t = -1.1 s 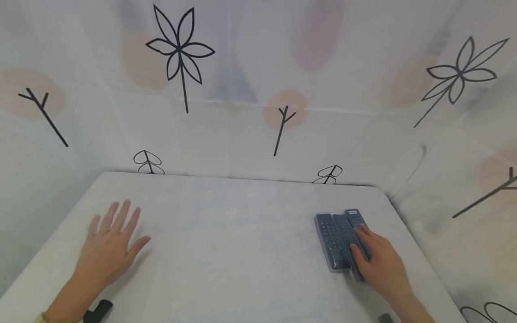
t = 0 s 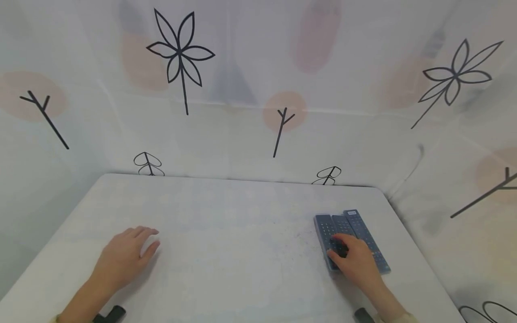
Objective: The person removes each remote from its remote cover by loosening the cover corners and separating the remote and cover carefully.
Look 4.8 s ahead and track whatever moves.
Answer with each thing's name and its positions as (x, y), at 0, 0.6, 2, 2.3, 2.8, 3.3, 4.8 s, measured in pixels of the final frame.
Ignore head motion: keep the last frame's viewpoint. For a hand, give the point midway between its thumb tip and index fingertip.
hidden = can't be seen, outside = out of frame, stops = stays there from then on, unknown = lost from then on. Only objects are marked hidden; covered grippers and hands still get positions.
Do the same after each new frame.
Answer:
black remote control: (328, 240) (328, 241) (324, 240) (323, 239) (319, 238) (318, 237) (300, 237)
translucent blue remote cover: (327, 242) (327, 243) (323, 241) (322, 241) (319, 239) (318, 239) (300, 238)
left hand: (163, 241) (165, 243) (166, 245) (168, 245) (176, 245) (184, 244) (210, 242)
right hand: (339, 247) (337, 249) (331, 247) (331, 245) (333, 248) (332, 247) (313, 247)

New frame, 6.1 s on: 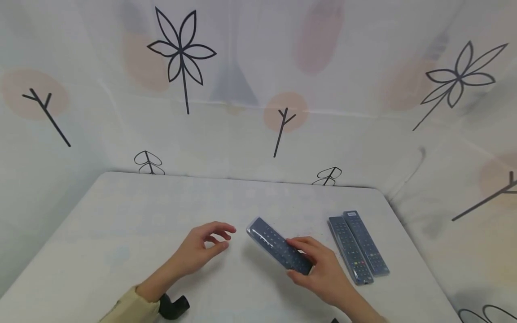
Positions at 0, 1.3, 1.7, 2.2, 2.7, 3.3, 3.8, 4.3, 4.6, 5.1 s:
black remote control: (279, 246) (261, 250) (257, 254) (257, 258) (257, 250) (249, 245) (250, 242) (250, 235) stops
translucent blue remote cover: (279, 247) (261, 250) (256, 254) (257, 259) (259, 252) (253, 251) (251, 252) (248, 244) stops
left hand: (239, 238) (247, 234) (245, 236) (247, 237) (247, 235) (250, 233) (253, 232) (255, 226) stops
right hand: (292, 258) (275, 260) (271, 264) (269, 265) (268, 261) (271, 241) (266, 231) (262, 227) stops

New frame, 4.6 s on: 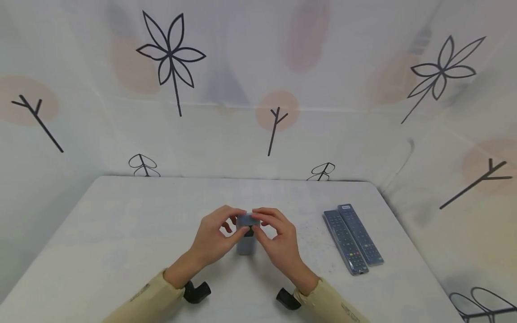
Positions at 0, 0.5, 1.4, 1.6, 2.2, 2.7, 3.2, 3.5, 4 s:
right hand: (259, 223) (259, 222) (258, 220) (257, 220) (260, 220) (262, 220) (264, 220) (264, 218) (266, 214)

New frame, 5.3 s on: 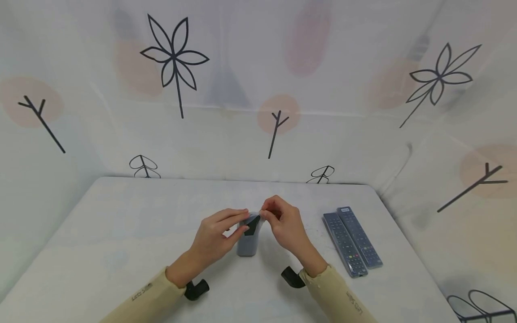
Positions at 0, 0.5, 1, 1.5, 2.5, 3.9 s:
right hand: (268, 213) (267, 213) (267, 211) (258, 221) stops

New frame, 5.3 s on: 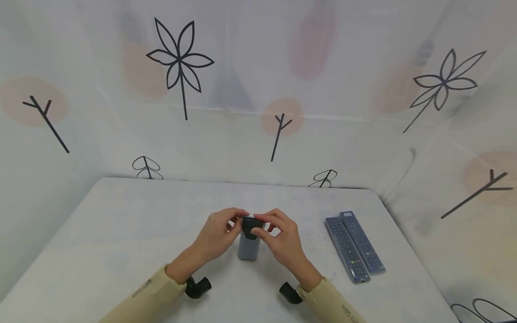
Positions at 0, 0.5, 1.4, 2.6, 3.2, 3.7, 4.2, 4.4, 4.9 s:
left hand: (251, 220) (251, 220) (251, 219) (247, 227) (248, 228) (247, 229) (245, 233) (245, 235) (245, 239)
right hand: (261, 225) (260, 226) (268, 222) (271, 228) (268, 229) (267, 230) (269, 235) (269, 236) (268, 241)

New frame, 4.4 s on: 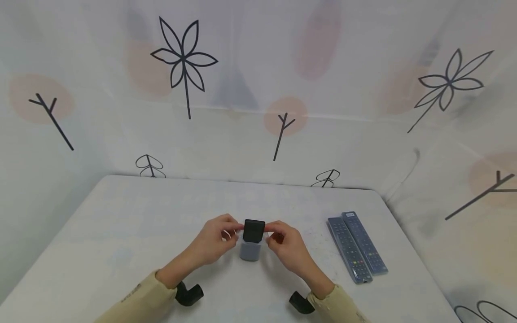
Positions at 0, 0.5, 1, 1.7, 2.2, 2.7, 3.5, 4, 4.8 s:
left hand: (248, 234) (248, 238) (248, 242) (248, 246) stops
right hand: (271, 236) (270, 240) (270, 243) (269, 248) (268, 252) (268, 252) (267, 253) (269, 248) (268, 224)

